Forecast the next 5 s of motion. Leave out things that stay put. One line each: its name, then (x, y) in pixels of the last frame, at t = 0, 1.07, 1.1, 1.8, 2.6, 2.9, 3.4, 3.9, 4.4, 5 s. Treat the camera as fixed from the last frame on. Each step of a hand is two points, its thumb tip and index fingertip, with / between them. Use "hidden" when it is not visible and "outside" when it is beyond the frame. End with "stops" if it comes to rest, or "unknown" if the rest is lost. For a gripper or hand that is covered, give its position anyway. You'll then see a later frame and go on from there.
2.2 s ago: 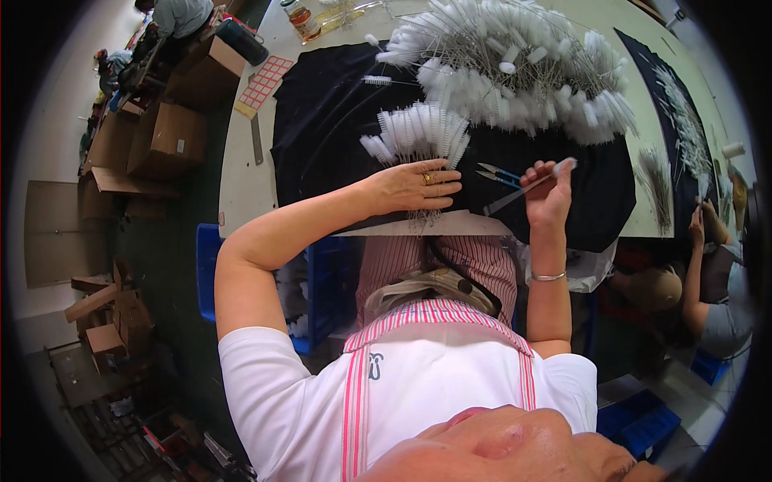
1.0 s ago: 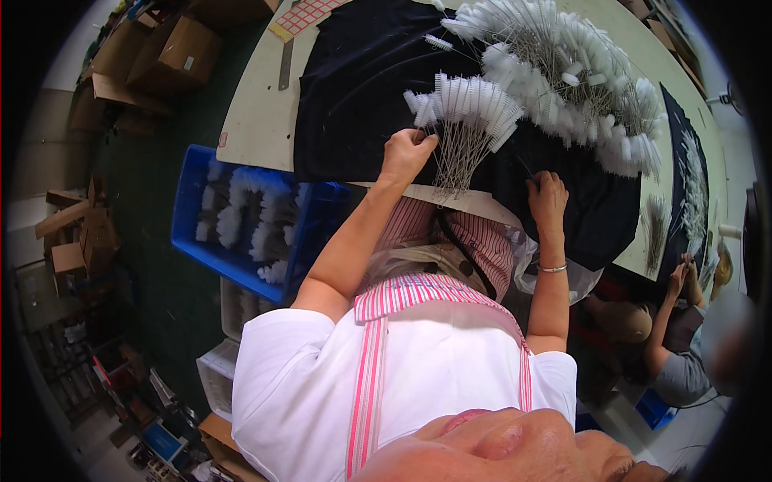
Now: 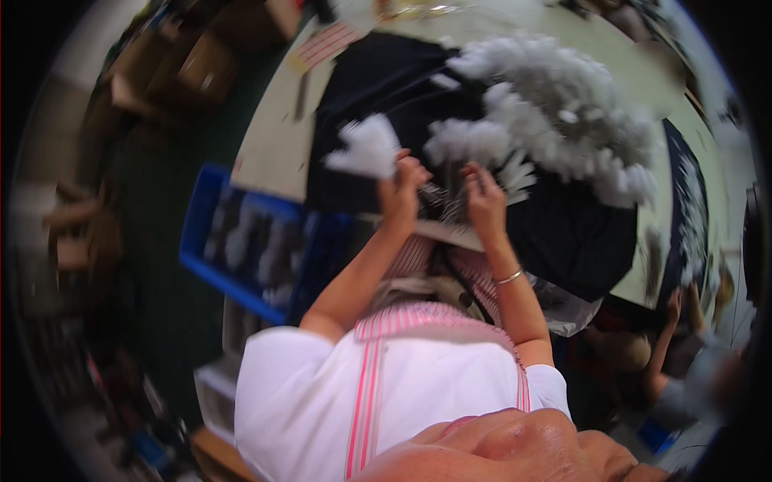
blue-handled thread snips: hidden (547, 166) (538, 169) (501, 167) (484, 192) (485, 200) (477, 207) (461, 207) (473, 206) (463, 176)
small bunch of white wire brushes: (376, 157) (418, 152) (416, 153) (447, 241) (409, 146) (417, 137) (409, 140) (345, 107) (343, 115) (342, 121)
left hand: (404, 162)/(404, 152) (418, 170)/(433, 175) (416, 168)/(436, 175) (441, 258)/(453, 263) (422, 154)/(437, 157) (425, 146)/(452, 151) (428, 153)/(445, 158) (357, 128)/(338, 123) (347, 130)/(319, 112) (437, 164)/(437, 165)
right hand: (466, 176)/(463, 165) (536, 148)/(517, 131) (529, 155)/(511, 142) (488, 170)/(467, 162) (465, 186)/(456, 188) (470, 192)/(461, 193) (464, 196)/(454, 198) (447, 199)/(441, 199) (461, 198)/(454, 197) (456, 174)/(465, 162)

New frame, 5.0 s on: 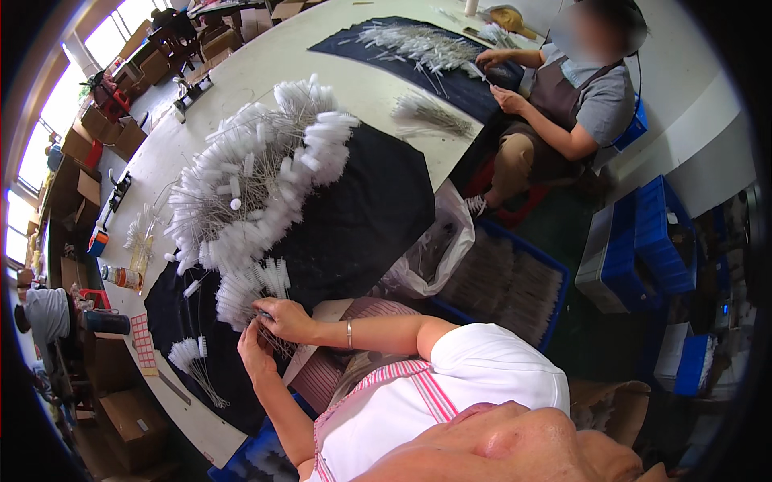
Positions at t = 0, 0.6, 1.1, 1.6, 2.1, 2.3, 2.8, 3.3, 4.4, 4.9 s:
blue-handled thread snips: (262, 313) (261, 312) (286, 285) (313, 256) (323, 249) (323, 249) (323, 249) (323, 249) (336, 239) (226, 243)
bunch of white wire brushes: (241, 307) (216, 331) (189, 363) (232, 334) (306, 363) (312, 350) (321, 357) (230, 355) (227, 349) (241, 325)
left hand: (251, 321)/(254, 318) (239, 319)/(237, 317) (199, 346)/(204, 342) (248, 332)/(239, 328) (327, 365)/(335, 363) (340, 363)/(348, 361) (352, 376)/(353, 358) (246, 358)/(250, 343) (261, 349)/(260, 347) (274, 336)/(274, 331)
right hand: (260, 316)/(255, 301) (261, 317)/(253, 306) (274, 305)/(267, 300) (306, 265)/(305, 244) (248, 320)/(243, 331) (250, 318)/(237, 328) (277, 358)/(270, 364) (274, 319)/(246, 292) (348, 245)/(345, 231) (240, 241)/(227, 237)

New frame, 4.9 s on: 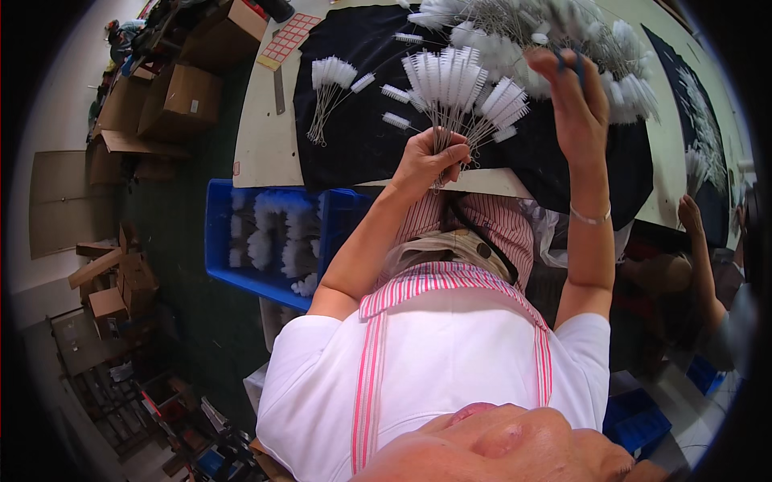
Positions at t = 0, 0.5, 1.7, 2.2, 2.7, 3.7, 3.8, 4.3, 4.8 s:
blue-handled thread snips: (567, 58) (546, 45) (502, 98) (469, 90) hidden (466, 158) (462, 159) (555, 134) (552, 151)
bunch of white wire brushes: (444, 106) (445, 96) (451, 98) (419, 91) (447, 104) (469, 210) (464, 208) (436, 171) (330, 124)
left hand: (462, 146)/(463, 142) (460, 132)/(456, 122) (457, 122)/(444, 129) (423, 109)/(419, 116) (454, 133)/(443, 116) (465, 244)/(480, 248) (472, 244)/(474, 249) (453, 205)/(454, 208) (354, 148)/(344, 128)
right hand: (572, 71)/(562, 54) (541, 56)/(541, 43) (466, 105)/(465, 103) (440, 95)/(436, 94) (464, 109)/(465, 110) (461, 174)/(440, 162) (456, 176)/(438, 166) (553, 123)/(524, 105) (551, 138)/(525, 129)

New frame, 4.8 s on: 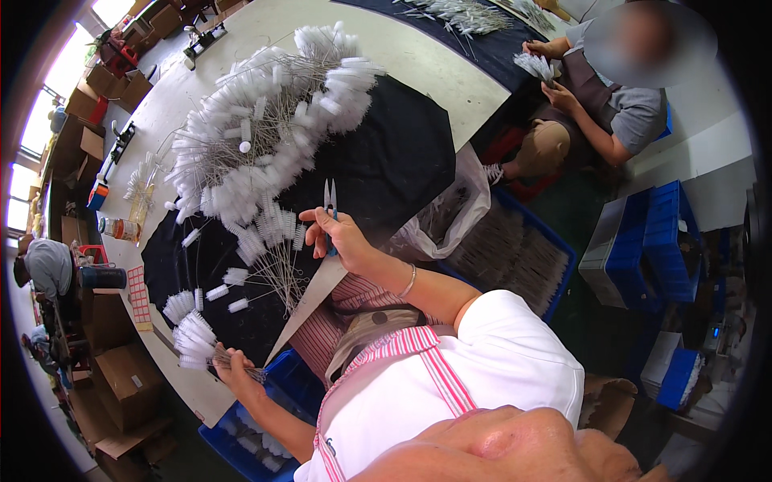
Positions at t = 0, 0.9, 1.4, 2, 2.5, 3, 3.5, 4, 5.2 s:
blue-handled thread snips: (330, 212) (337, 214) (337, 210) (345, 203) (326, 227) (298, 249) (275, 269) (264, 275) hidden
bunch of white wire brushes: (209, 349) (187, 318) (175, 319) (183, 321) stops
bunch of white wire brushes: (273, 253) (273, 253) (273, 253) (273, 253) (273, 253) (273, 253) (259, 259) (254, 262) (241, 293)
left hand: (236, 349)/(219, 341) (199, 322)/(182, 334) (192, 329)/(166, 331) (203, 334)/(174, 339) (251, 284)/(245, 285) (237, 305)/(243, 303) (256, 272)/(262, 269) (278, 282)/(274, 280) (272, 301)/(286, 286)
right hand: (319, 205)/(302, 219) (325, 216)/(311, 227) (326, 208)/(313, 221) (332, 203)/(321, 211) (314, 221)/(305, 227) (293, 242)/(295, 248) (264, 272)/(268, 271) (260, 284)/(269, 289) (302, 175)/(284, 187)

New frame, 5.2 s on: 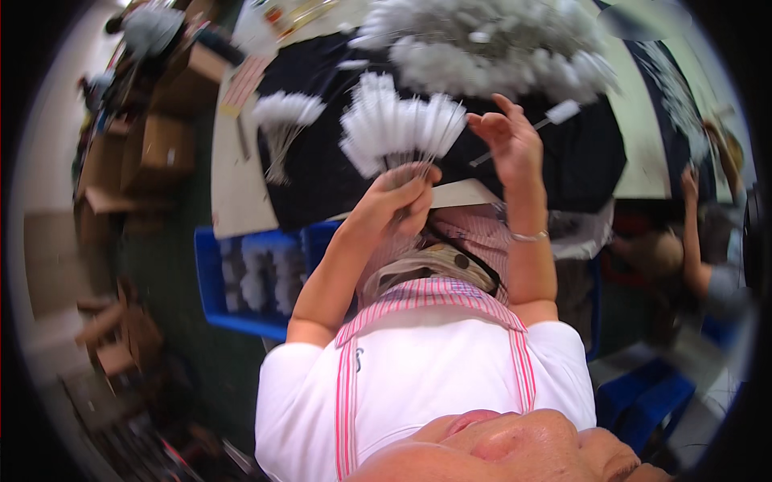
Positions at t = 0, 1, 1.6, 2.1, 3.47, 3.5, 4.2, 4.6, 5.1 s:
bunch of white wire brushes: (401, 147) (426, 221) (436, 216) (394, 187) (423, 213) (423, 215) (418, 204) (432, 162) (413, 127)
single white wire brush: hidden hidden (441, 121) (522, 128) (501, 116) stops
left hand: (419, 176)/(438, 175) (442, 255)/(458, 232) (439, 242)/(455, 230) (407, 218)/(422, 195) (441, 244)/(449, 215) (445, 250)/(453, 222) (443, 233)/(449, 221) (429, 200)/(406, 173) (415, 176)/(400, 167)
right hand: (516, 105)/(488, 98) (458, 141)/(405, 163) (446, 69)/(441, 68) (553, 96)/(562, 94) (411, 158)/(393, 141) (410, 164)/(382, 145) (492, 127)/(433, 93) (410, 170)/(415, 145) (486, 81)/(465, 41)

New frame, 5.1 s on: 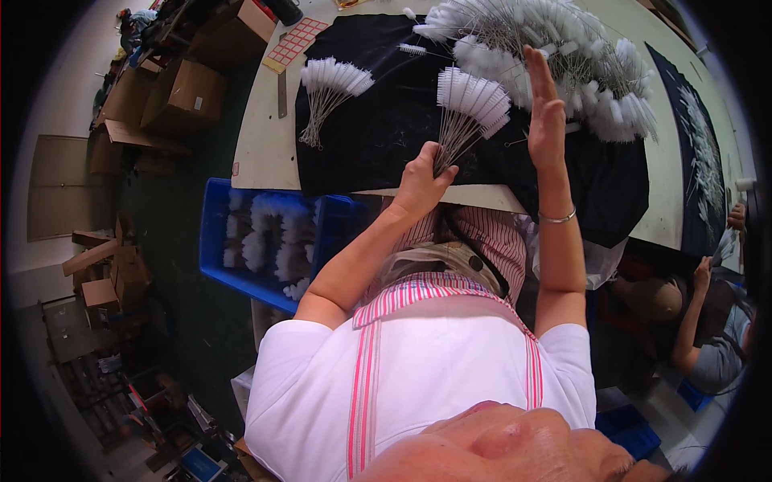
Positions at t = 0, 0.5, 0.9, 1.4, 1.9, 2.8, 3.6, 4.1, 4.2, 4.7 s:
bunch of white wire brushes: (464, 119) (454, 107) (472, 116) (463, 125) (457, 122) (428, 118) (421, 116) (402, 107) (407, 105) (452, 137)
single white wire brush: hidden hidden hidden hidden hidden hidden hidden (468, 133) (447, 138) hidden
left hand: (454, 168)/(441, 155) (456, 155)/(435, 141) (471, 164)/(445, 148) (463, 173)/(436, 156) (461, 172)/(436, 163) (433, 155)/(422, 162) (438, 151)/(431, 151) (421, 148)/(413, 152) (423, 149)/(417, 154) (444, 183)/(430, 157)
right hand: (551, 95)/(538, 53) (532, 110)/(528, 100) (470, 133)/(468, 131) (457, 145)/(456, 133) (452, 134)/(446, 128) (418, 150)/(427, 130) (424, 147)/(428, 145) (482, 150)/(491, 145) (467, 145)/(473, 136) (421, 160)/(427, 148)

